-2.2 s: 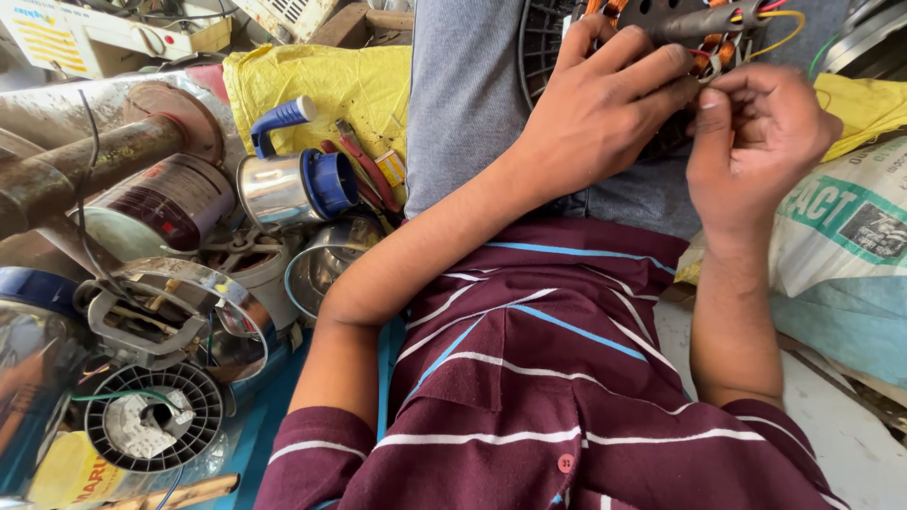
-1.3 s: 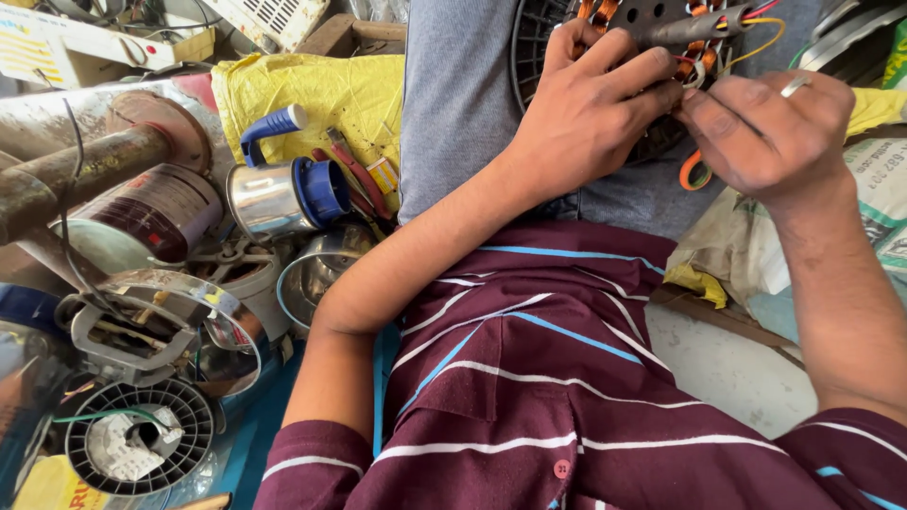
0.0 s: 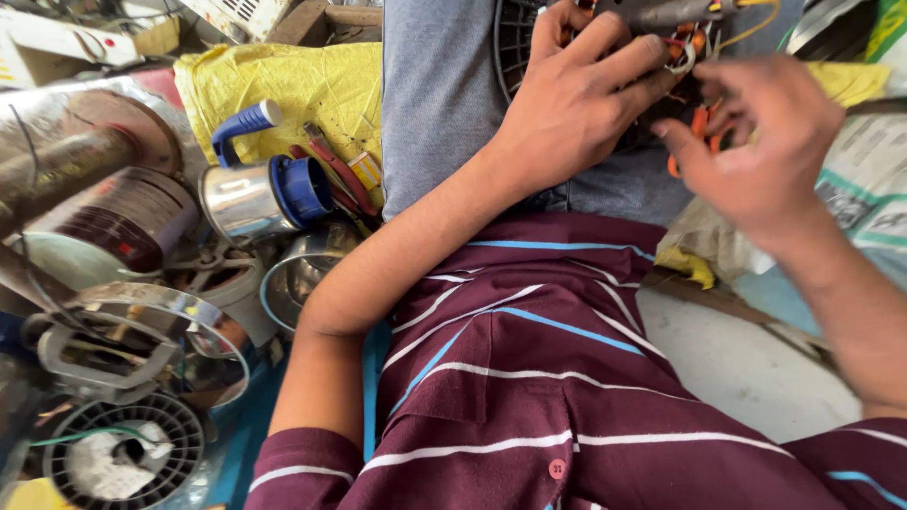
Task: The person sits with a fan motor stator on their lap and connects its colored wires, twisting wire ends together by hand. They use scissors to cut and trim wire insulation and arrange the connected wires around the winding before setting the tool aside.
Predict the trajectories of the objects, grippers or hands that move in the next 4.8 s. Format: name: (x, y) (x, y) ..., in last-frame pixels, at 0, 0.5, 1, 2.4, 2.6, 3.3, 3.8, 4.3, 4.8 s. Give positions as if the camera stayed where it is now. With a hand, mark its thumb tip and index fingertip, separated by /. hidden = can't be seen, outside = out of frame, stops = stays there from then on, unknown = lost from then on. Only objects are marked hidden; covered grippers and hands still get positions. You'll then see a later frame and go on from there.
left hand: (639, 105)/(675, 67) (637, 100)/(662, 66) (632, 101)/(661, 71) (632, 104)/(664, 72) (630, 110)/(666, 74) (634, 111)/(666, 79) (630, 109)/(666, 78) (626, 107)/(660, 76) (622, 107)/(658, 75)
right hand: (662, 119)/(700, 77) (687, 103)/(676, 94) (682, 90)/(681, 103) (671, 109)/(668, 118) (654, 127)/(683, 81) (664, 109)/(661, 124) (677, 105)/(670, 134) (666, 113)/(654, 126) (674, 107)/(665, 133)

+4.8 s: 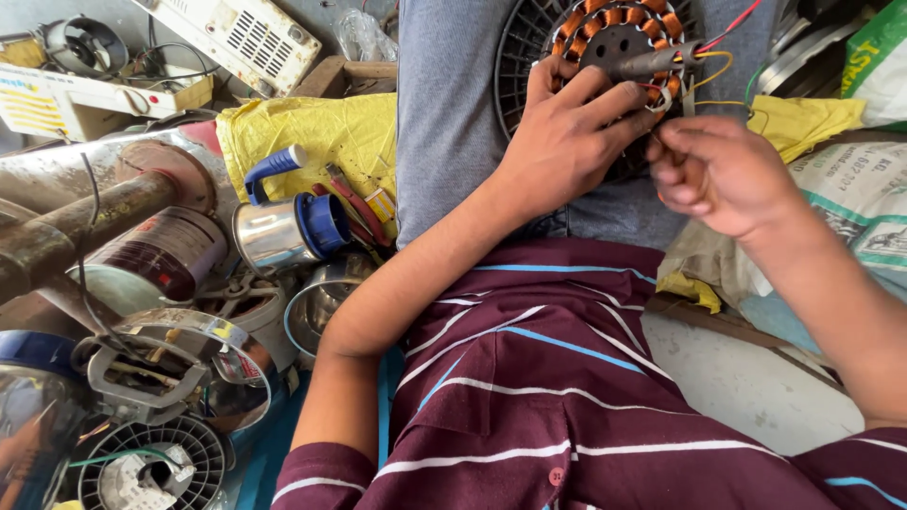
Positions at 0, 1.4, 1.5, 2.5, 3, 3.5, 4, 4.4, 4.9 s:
fan motor stator with copper coils and colored leads: (618, 54) (616, 58) (617, 58) (639, 65) (650, 70) stops
left hand: (622, 138)/(652, 109) (619, 139)/(646, 110) (621, 139)/(646, 111) (642, 143)/(664, 123) (650, 144)/(668, 126) (649, 148)/(671, 131) (650, 145)/(669, 127) (650, 149)/(667, 130) (643, 153)/(668, 135)
right hand: (671, 136)/(665, 159) (673, 137)/(658, 153) (661, 145)/(661, 146) (658, 145)/(678, 134) (662, 141)/(663, 151) (652, 153)/(652, 157) (651, 154)/(660, 150) (648, 150)/(656, 148) (644, 156)/(654, 147)

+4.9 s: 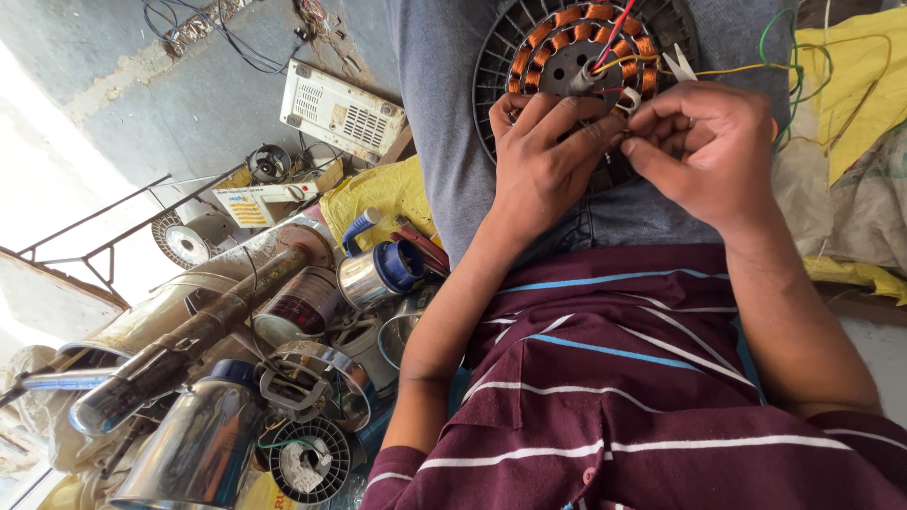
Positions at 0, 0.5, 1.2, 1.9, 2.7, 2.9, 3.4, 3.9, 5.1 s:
fan motor stator with copper coils and colored leads: (582, 69) (585, 72) (586, 75) (593, 76) (594, 82) (597, 82) stops
left hand: (607, 142)/(621, 119) (614, 130)/(616, 111) (602, 135)/(605, 116) (584, 144)/(617, 112) (585, 141)/(605, 117) (587, 145)/(610, 117) (584, 145)/(610, 123) (589, 151)/(610, 127) (565, 120)/(571, 115)
right hand: (629, 140)/(635, 128) (622, 137)/(628, 119) (626, 130)/(635, 127) (623, 139)/(635, 135) (632, 129)/(638, 123) (634, 128)/(638, 118) (628, 144)/(633, 124) (623, 134)/(631, 125) (578, 141)/(594, 133)

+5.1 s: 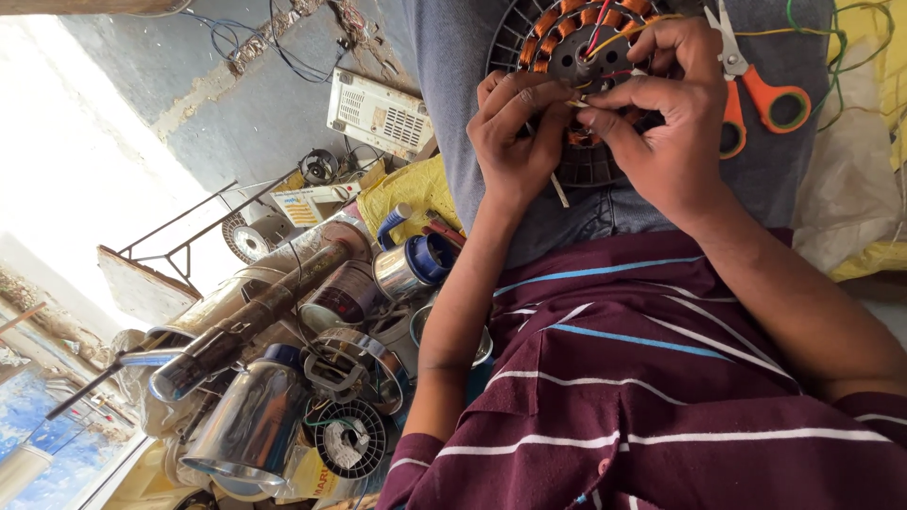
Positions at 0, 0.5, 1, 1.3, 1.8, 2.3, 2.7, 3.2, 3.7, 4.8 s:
fan motor stator with copper coils and colored leads: (595, 61) (576, 70) (573, 66) (559, 69) (555, 71) (556, 70) (558, 65) (554, 69) (536, 82) (544, 67)
left hand: (564, 98)/(567, 91) (583, 146)/(564, 118) (572, 146)/(577, 121) (573, 141)/(570, 108) (595, 140)/(592, 92) (579, 151)/(591, 108) (581, 137)/(590, 100) (582, 139)/(589, 108) (573, 134)/(576, 100) (592, 131)/(582, 102)
right hand: (578, 119)/(595, 109) (606, 157)/(628, 132) (620, 128)/(638, 132) (603, 148)/(627, 120) (586, 131)/(614, 117) (617, 148)/(633, 119) (595, 144)/(614, 120) (610, 117)/(606, 116) (600, 111)/(612, 117) (640, 96)/(639, 90)

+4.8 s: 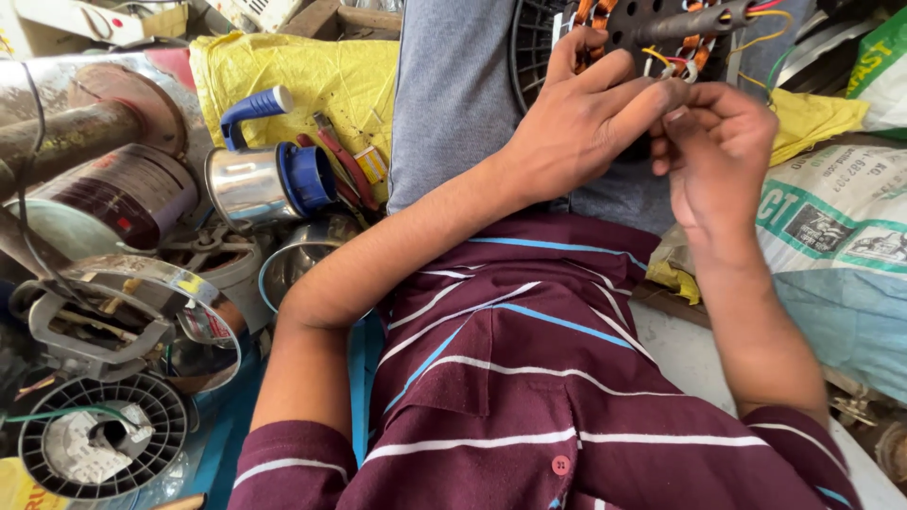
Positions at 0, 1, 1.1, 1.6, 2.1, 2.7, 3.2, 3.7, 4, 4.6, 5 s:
fan motor stator with copper coils and colored leads: (646, 28) (635, 25) (634, 27) (636, 23) (642, 29) (655, 49) stops
left hand: (648, 122)/(673, 89) (651, 118)/(676, 82) (642, 119)/(675, 80) (636, 114)/(680, 77) (642, 118)/(678, 90) (634, 130)/(670, 110) (643, 131)/(667, 114) (639, 129)/(664, 115) (637, 130)/(663, 120) stops
right hand: (670, 108)/(671, 102) (661, 129)/(684, 102) (663, 122)/(678, 96) (677, 110)/(686, 95) (673, 141)/(681, 107) (667, 138)/(679, 132) (660, 136)/(664, 135) (659, 136)/(646, 147) (668, 153)/(677, 120) (659, 139)/(676, 128) (668, 147)/(669, 124)

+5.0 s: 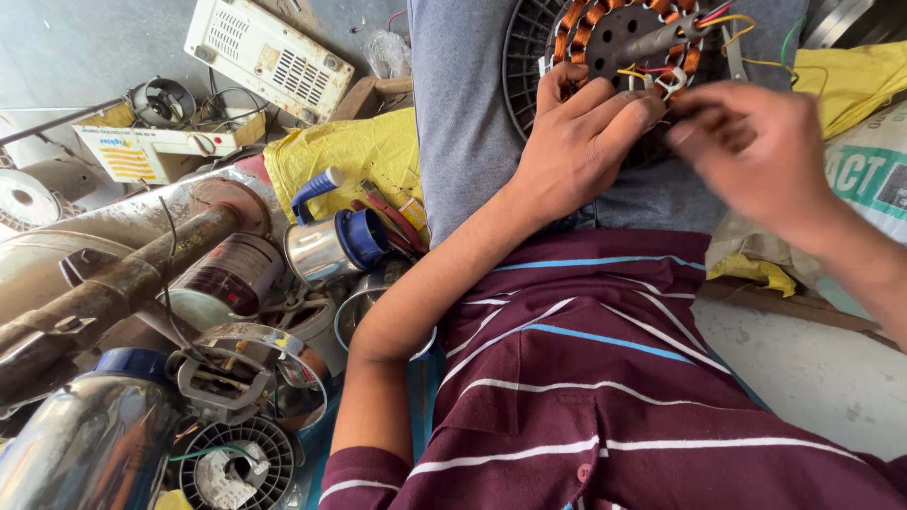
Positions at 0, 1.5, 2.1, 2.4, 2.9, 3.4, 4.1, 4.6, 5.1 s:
fan motor stator with copper coils and colored leads: (626, 45) (655, 70) (651, 82) (652, 85) (650, 86) (648, 82) (657, 87) (649, 94) (650, 99)
left hand: (631, 124)/(654, 107) (630, 139)/(662, 123) (629, 144)/(659, 128) (627, 144)/(655, 129) (622, 156)/(653, 135) (617, 156)/(649, 137) (612, 140)/(656, 117) (635, 155)/(677, 109) (620, 123)/(650, 118)
right hand: (675, 132)/(675, 107) (672, 146)/(662, 135) (627, 151)/(628, 142) (635, 156)/(635, 148) (624, 160)/(625, 154) (637, 163)/(642, 154) (628, 145)/(647, 137) (621, 149)/(634, 151) (615, 156)/(631, 144)

